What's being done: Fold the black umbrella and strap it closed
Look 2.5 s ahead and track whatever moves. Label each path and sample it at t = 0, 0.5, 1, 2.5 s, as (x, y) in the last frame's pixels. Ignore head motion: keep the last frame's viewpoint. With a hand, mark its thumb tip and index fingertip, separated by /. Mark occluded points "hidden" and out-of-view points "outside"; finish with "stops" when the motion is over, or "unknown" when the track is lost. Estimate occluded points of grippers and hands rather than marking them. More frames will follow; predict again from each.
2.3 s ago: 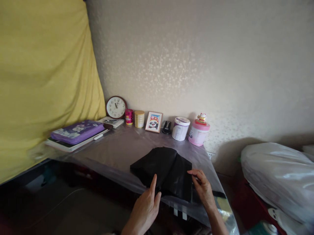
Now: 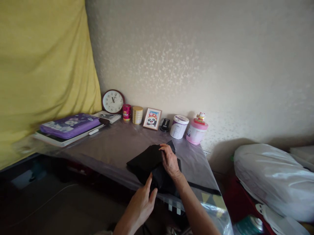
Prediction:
right hand: (163, 152)/(159, 150) (155, 154)/(152, 154) (154, 155)/(151, 155) (183, 161)/(179, 159)

